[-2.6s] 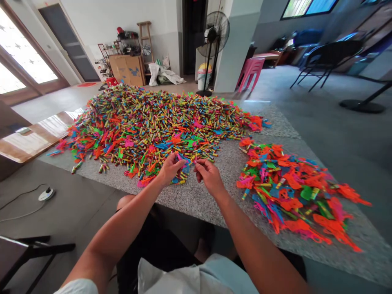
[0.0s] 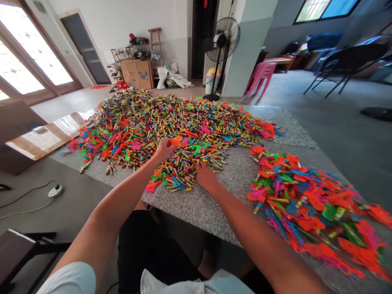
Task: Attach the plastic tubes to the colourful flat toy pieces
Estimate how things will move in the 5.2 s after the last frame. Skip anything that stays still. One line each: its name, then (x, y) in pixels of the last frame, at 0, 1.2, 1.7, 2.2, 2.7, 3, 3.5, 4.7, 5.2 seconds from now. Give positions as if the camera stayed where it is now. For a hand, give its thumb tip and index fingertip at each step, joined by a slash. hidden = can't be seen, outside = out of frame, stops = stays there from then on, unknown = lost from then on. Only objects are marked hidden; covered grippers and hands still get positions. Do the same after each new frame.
orange flat toy gun: (176, 141) (206, 186) (202, 189) (219, 185) hidden hidden hidden hidden hidden
yellow plastic tube: (198, 167) (211, 178) (210, 181) (231, 183) hidden hidden hidden hidden hidden
pink and blue flat toy piece: hidden hidden hidden (184, 196) (182, 185) (180, 182) (178, 182) (192, 183) (192, 184)
yellow plastic tube: hidden hidden hidden hidden hidden hidden (192, 176) (206, 179) (203, 183)
left hand: (175, 145)/(174, 145) (202, 182)/(205, 181) (200, 184)/(202, 186) (200, 194)/(199, 192) (184, 182)/(182, 177) (181, 177)/(178, 176) (182, 176)/(176, 176) (194, 176)/(189, 176) (194, 175)/(188, 175)
right hand: (199, 172)/(195, 167) (212, 178)/(209, 174) (211, 185)/(206, 181) (230, 182)/(228, 179) (207, 176)/(204, 174) (193, 173)/(192, 172) (188, 176)/(189, 176) (207, 181)/(208, 180) (204, 187)/(199, 180)

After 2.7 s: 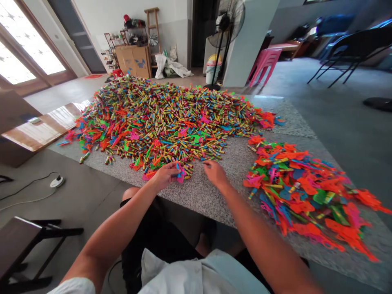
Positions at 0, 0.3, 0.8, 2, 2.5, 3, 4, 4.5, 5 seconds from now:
pink and blue flat toy piece: (180, 173) (178, 171) (177, 170) (190, 171) (190, 171) (227, 163) hidden hidden hidden
yellow plastic tube: hidden hidden (190, 165) (203, 167) (201, 171) (237, 169) hidden hidden hidden
green and pink flat toy piece: hidden hidden hidden hidden hidden (197, 138) (197, 138) (195, 137) (205, 173)
yellow foil-wrapped plastic tube: hidden hidden (185, 186) (185, 186) (185, 186) (185, 186) (203, 187) (219, 191) (215, 171)
left hand: (182, 171)/(180, 166) (180, 165)/(176, 165) (180, 165)/(175, 165) (192, 163)/(187, 164) (192, 163)/(186, 164) (192, 174)/(189, 170) (199, 139)/(195, 137) (200, 140)/(195, 138) (207, 172)/(202, 175)
right hand: (205, 165)/(202, 164) (191, 162)/(190, 161) (186, 165)/(187, 165) (205, 168)/(205, 168) (201, 174)/(197, 168) (238, 170)/(235, 167) (205, 189)/(203, 187) (216, 192)/(215, 191) (209, 172)/(206, 171)

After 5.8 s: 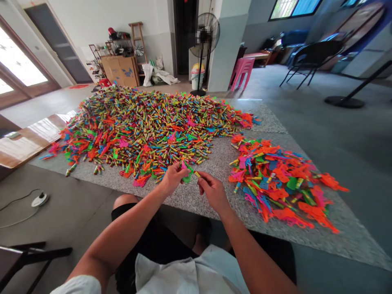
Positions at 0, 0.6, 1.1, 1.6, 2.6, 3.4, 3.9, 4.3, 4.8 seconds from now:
green and pink flat toy piece: (187, 171) (210, 169) hidden hidden hidden hidden hidden hidden hidden
yellow foil-wrapped plastic tube: (198, 176) (219, 174) hidden hidden hidden hidden hidden hidden hidden
green and blue flat toy piece: hidden hidden (183, 144) (174, 158) (182, 166) (189, 175) (263, 159) stops
yellow plastic tube: hidden hidden hidden (198, 160) (194, 167) (200, 177) (251, 156) stops
blue-tipped plastic tube: hidden hidden hidden hidden hidden hidden hidden (187, 171) (197, 169)
left hand: (192, 169)/(185, 172) (190, 162)/(190, 163) (184, 146)/(185, 145) (176, 156)/(173, 157) (186, 164)/(183, 163) (196, 171)/(191, 172) (178, 156)/(179, 154) (174, 140)/(171, 136) (168, 138)/(166, 140)
right hand: (199, 178)/(195, 172) (219, 173)/(219, 173) (208, 166)/(205, 163) (201, 163)/(201, 162) (194, 169)/(192, 165) (199, 180)/(198, 178) (220, 162)/(218, 163) (187, 172)/(187, 172) (196, 169)/(197, 171)

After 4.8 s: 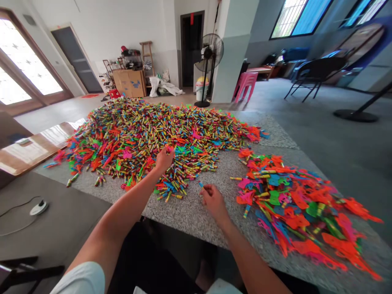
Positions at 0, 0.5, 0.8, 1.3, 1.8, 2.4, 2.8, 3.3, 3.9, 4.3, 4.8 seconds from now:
pink and orange flat toy piece: (170, 150) (189, 179) (190, 180) (192, 181) (193, 182) (200, 186) hidden hidden hidden hidden hidden
blue-tipped plastic tube: (203, 187) (202, 183) (203, 186) (204, 187) (207, 186) (213, 190) hidden hidden hidden hidden hidden
blue and green flat toy piece: (180, 150) (180, 150) (180, 150) (180, 150) (180, 150) (180, 150) (180, 150) (167, 165) (172, 182) (173, 185) (182, 186)
green and gold plastic tube: hidden hidden hidden hidden hidden hidden hidden (184, 180) (190, 179) (194, 181) (195, 182)
left hand: (173, 151)/(171, 153) (191, 178)/(189, 178) (194, 178)/(189, 179) (195, 179)/(191, 180) (196, 180)/(191, 181) (196, 178)/(193, 180) (178, 154)/(180, 149) (171, 161)/(166, 162) (175, 180)/(171, 183) (178, 184)/(177, 185) (184, 185)/(182, 186)
right hand: (201, 187)/(203, 188) (201, 184)/(199, 179) (203, 189)/(201, 183) (206, 191)/(202, 185) (207, 191)/(204, 184) (213, 191)/(213, 188) (230, 186)/(230, 185) (183, 182)/(183, 184) (185, 189)/(185, 188) (191, 183)/(191, 187) (199, 180)/(199, 178)

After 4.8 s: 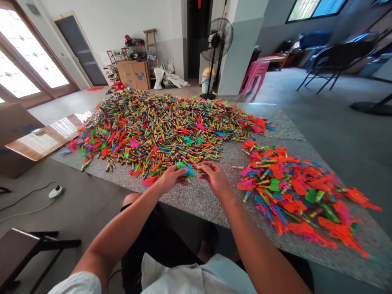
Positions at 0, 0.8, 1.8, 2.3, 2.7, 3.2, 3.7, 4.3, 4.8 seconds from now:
blue and green flat toy piece: (186, 169) (190, 166) (190, 162) (194, 168) (287, 169) (287, 169) hidden hidden hidden
green and gold plastic tube: (199, 167) (199, 172) (198, 174) (198, 177) hidden hidden hidden hidden hidden
blue flat toy gun: hidden hidden hidden hidden hidden hidden (177, 171) (187, 179) (187, 183)
blue-tipped plastic tube: hidden hidden hidden hidden hidden hidden (178, 189) (196, 173) (199, 177)
left hand: (188, 169)/(187, 171) (191, 167)/(188, 167) (192, 164)/(189, 166) (196, 168)/(194, 172) (177, 150)/(179, 150) (174, 154)/(175, 151) (175, 175)/(176, 166) (186, 179)/(188, 179) (189, 178)/(190, 181)
right hand: (202, 165)/(203, 164) (201, 173)/(200, 171) (200, 175)/(197, 173) (198, 177)/(196, 184) (238, 162)/(236, 164) (188, 178)/(189, 177) (178, 192)/(177, 188) (195, 174)/(194, 172) (195, 179)/(194, 174)

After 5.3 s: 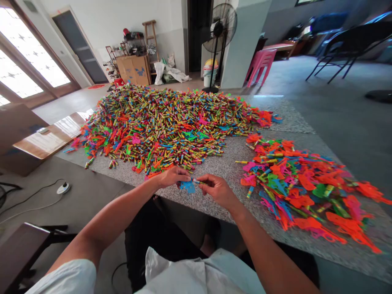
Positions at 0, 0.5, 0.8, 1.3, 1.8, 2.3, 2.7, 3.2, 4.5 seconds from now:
blue flat toy gun: (187, 186) (251, 153) hidden hidden hidden hidden hidden hidden hidden
blue-tipped plastic tube: (198, 182) (253, 169) hidden hidden hidden hidden hidden hidden hidden
orange flat toy gun: hidden (173, 168) (173, 168) (173, 165) (188, 170) (189, 178) (188, 179) (186, 183) hidden
yellow plastic tube: hidden hidden hidden (187, 173) (196, 166) (197, 170) (196, 170) (194, 177) hidden
left hand: (192, 179)/(189, 183) (172, 165)/(173, 164) (171, 173)/(172, 167) (173, 168)/(169, 163) (186, 169)/(187, 170) (190, 173)/(191, 175) (190, 174)/(190, 177) (189, 177)/(187, 181) (168, 170)/(167, 165)
right hand: (198, 185)/(196, 181) (247, 165)/(247, 164) (195, 177)/(193, 175) (187, 175)/(187, 177) (197, 164)/(198, 163) (196, 173)/(196, 170) (197, 174)/(194, 170) (195, 181)/(192, 177) (191, 185)/(190, 185)

